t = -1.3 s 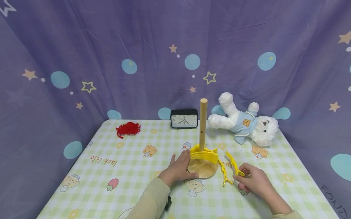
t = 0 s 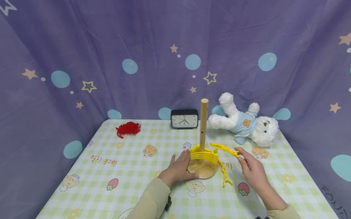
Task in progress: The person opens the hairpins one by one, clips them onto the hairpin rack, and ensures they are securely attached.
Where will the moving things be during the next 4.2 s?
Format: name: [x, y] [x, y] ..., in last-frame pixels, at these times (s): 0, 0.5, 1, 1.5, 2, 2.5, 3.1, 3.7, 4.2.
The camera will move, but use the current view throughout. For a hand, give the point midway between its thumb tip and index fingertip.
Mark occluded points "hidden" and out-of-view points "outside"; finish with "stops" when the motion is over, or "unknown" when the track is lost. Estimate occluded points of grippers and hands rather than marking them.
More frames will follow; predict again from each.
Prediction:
yellow plastic hairpin: [225, 150] [218, 148] [209, 145] [206, 145] [204, 148] stops
right hand: [233, 152] [226, 150] [215, 148] [210, 148] [210, 149] [217, 153] [221, 164] [221, 180] [220, 183]

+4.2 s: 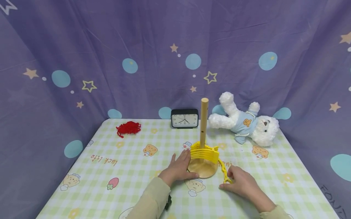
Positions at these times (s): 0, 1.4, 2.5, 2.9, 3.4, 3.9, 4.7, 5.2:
yellow plastic hairpin: [224, 172] [226, 166] [230, 148] [230, 144] [225, 144] [212, 143] [205, 146] [205, 147]
right hand: [220, 182] [224, 176] [232, 153] [237, 149] [231, 147] [218, 145] [210, 146] [215, 147]

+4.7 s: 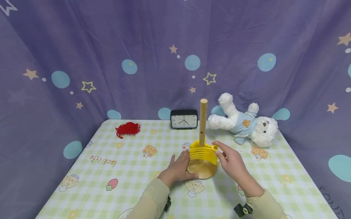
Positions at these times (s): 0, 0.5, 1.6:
right hand: [210, 147] [214, 148] [225, 151]

